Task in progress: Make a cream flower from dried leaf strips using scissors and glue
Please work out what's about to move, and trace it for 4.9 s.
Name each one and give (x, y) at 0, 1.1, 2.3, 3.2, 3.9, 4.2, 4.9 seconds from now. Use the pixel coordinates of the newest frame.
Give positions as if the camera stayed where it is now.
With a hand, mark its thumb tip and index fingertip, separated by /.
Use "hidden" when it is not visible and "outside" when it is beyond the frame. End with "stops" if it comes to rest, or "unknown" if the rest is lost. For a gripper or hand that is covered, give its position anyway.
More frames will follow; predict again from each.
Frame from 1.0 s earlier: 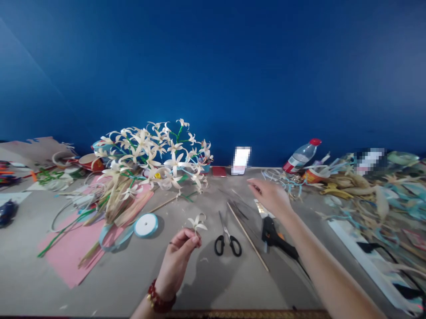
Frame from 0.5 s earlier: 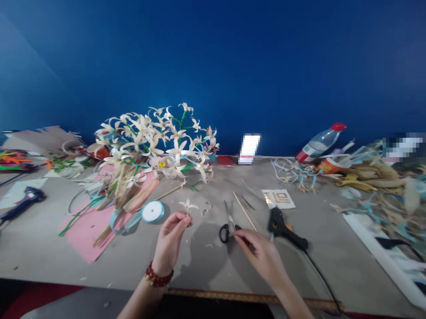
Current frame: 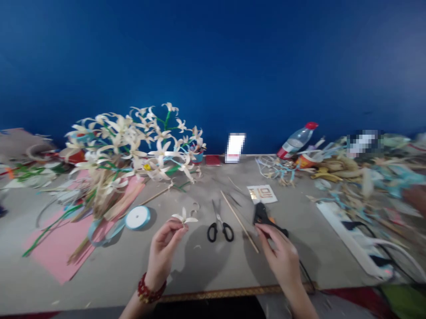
small cream leaf flower: (184, 219) (186, 224) (202, 218) (202, 218) (202, 219) (202, 219) (181, 218)
black hot glue gun: (263, 218) (273, 215) (223, 248) (221, 248) (221, 249) (221, 251) (238, 233)
left hand: (183, 229)/(181, 232) (185, 234)/(183, 236) (201, 229)/(199, 233) (200, 230)/(199, 234) (201, 230)/(200, 235) (201, 231)/(200, 236) (182, 230)/(180, 234)
right hand: (261, 232)/(256, 227) (277, 223)/(275, 212) (227, 249)/(222, 247) (226, 250)/(222, 242) (225, 252)/(221, 247) (226, 253)/(221, 247) (238, 238)/(238, 236)

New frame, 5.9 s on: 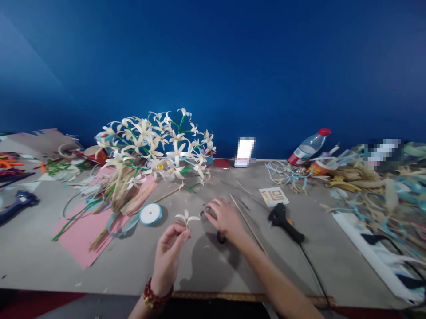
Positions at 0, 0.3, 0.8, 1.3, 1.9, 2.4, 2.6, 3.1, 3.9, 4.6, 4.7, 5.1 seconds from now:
small cream leaf flower: (186, 219) (186, 218) (202, 218) (205, 215) (207, 216) (208, 217) (209, 216) (209, 217) (210, 220) (216, 235) stops
curled cream leaf petal: (203, 213) (199, 210) (210, 223) (208, 220) (210, 224) (209, 221) (209, 220) (207, 221) (210, 222) hidden hidden hidden
left hand: (187, 230)/(184, 235) (186, 230)/(184, 235) (201, 228)/(200, 233) (207, 227)/(205, 231) (207, 228)/(205, 232) (210, 228)/(208, 235) (210, 228)/(208, 235) (210, 228)/(208, 234) (209, 230)/(209, 236) (211, 238)/(213, 244) stops
right hand: (207, 214)/(205, 211) (204, 212)/(202, 214) (218, 223)/(214, 224) (217, 223)/(214, 227) (217, 224)/(219, 229) (219, 217)/(216, 218) (220, 217)/(216, 219) (218, 218)/(214, 220) (218, 225)/(221, 210) (214, 237)/(214, 232) stops

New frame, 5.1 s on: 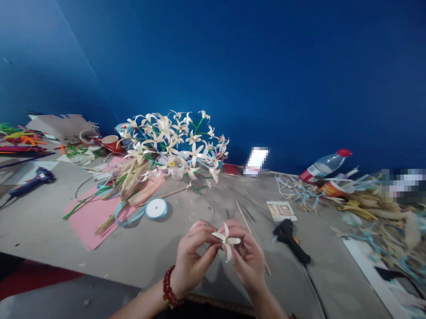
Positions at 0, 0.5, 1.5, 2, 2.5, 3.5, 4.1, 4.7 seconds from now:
small cream leaf flower: (226, 240) (227, 240) (228, 240) (226, 240) (216, 230) (206, 234) stops
black hot glue gun: (288, 237) (288, 237) (288, 237) (288, 237) (288, 237) (288, 237) (289, 238) (307, 236)
left hand: (220, 243)/(222, 250) (220, 243)/(222, 250) (220, 243)/(222, 250) (220, 243)/(222, 249) (219, 237)/(222, 243) (206, 237)/(207, 235) (207, 240)/(207, 237) (205, 241)/(204, 236)
right hand: (225, 243)/(224, 239) (228, 244)/(224, 238) (228, 243)/(225, 238) (227, 245)/(224, 237) (236, 240)/(231, 239) (302, 246)/(303, 242) (290, 246)/(291, 241) (303, 238)/(297, 230)

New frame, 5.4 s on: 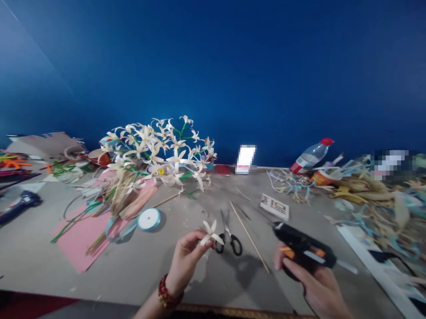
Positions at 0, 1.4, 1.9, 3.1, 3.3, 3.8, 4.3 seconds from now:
small cream leaf flower: (211, 234) (208, 230) (209, 230) (207, 231) (192, 224) (179, 218) (186, 226)
black hot glue gun: (303, 247) (234, 263) (234, 263) (246, 249) (260, 233) (287, 232) (284, 237)
left hand: (211, 240)/(212, 250) (208, 241)/(207, 247) (209, 240)/(207, 248) (206, 242)/(204, 248) (194, 236)/(193, 239) (181, 229)/(179, 234) (186, 237)/(185, 241)
right hand: (285, 257)/(281, 259) (229, 265)/(228, 258) (232, 266)/(230, 261) (235, 252)/(238, 247) (258, 240)/(259, 230) (298, 244)/(292, 230) (208, 216)/(208, 214)

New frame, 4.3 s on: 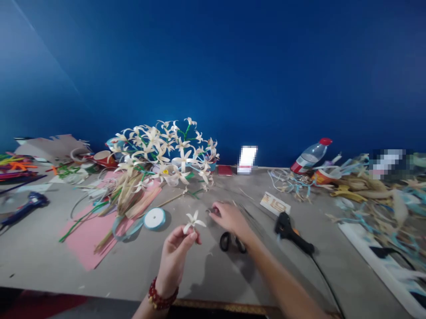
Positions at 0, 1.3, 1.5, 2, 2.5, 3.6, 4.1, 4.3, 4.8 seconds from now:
small cream leaf flower: (193, 222) (206, 218) (207, 219) (214, 224) (217, 227) (216, 227) (217, 236) (219, 237) (219, 226)
curled cream leaf petal: (208, 212) (226, 233) (229, 234) (223, 234) (219, 232) (218, 232) (223, 246) hidden hidden
left hand: (194, 232)/(192, 237) (208, 229)/(205, 234) (208, 230)/(207, 236) (214, 236)/(212, 243) (217, 238)/(215, 244) (218, 238)/(215, 245) (216, 241)/(215, 251) (216, 242)/(216, 252) (218, 235)/(216, 245)
right hand: (212, 214)/(213, 212) (226, 223)/(228, 228) (232, 223)/(232, 227) (229, 234)/(227, 235) (228, 232)/(224, 234) (225, 231)/(222, 232) (229, 238)/(227, 230) (228, 242)/(223, 235) (226, 230)/(223, 229)

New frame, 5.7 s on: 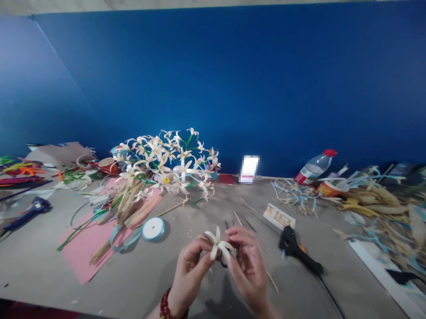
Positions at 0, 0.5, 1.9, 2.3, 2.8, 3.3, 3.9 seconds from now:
right hand: (231, 250)/(231, 241) (237, 259)/(226, 255) (223, 237)/(223, 237) (221, 239)/(222, 239) (222, 238)/(221, 239) (223, 244)/(221, 239) (222, 241)/(220, 238)

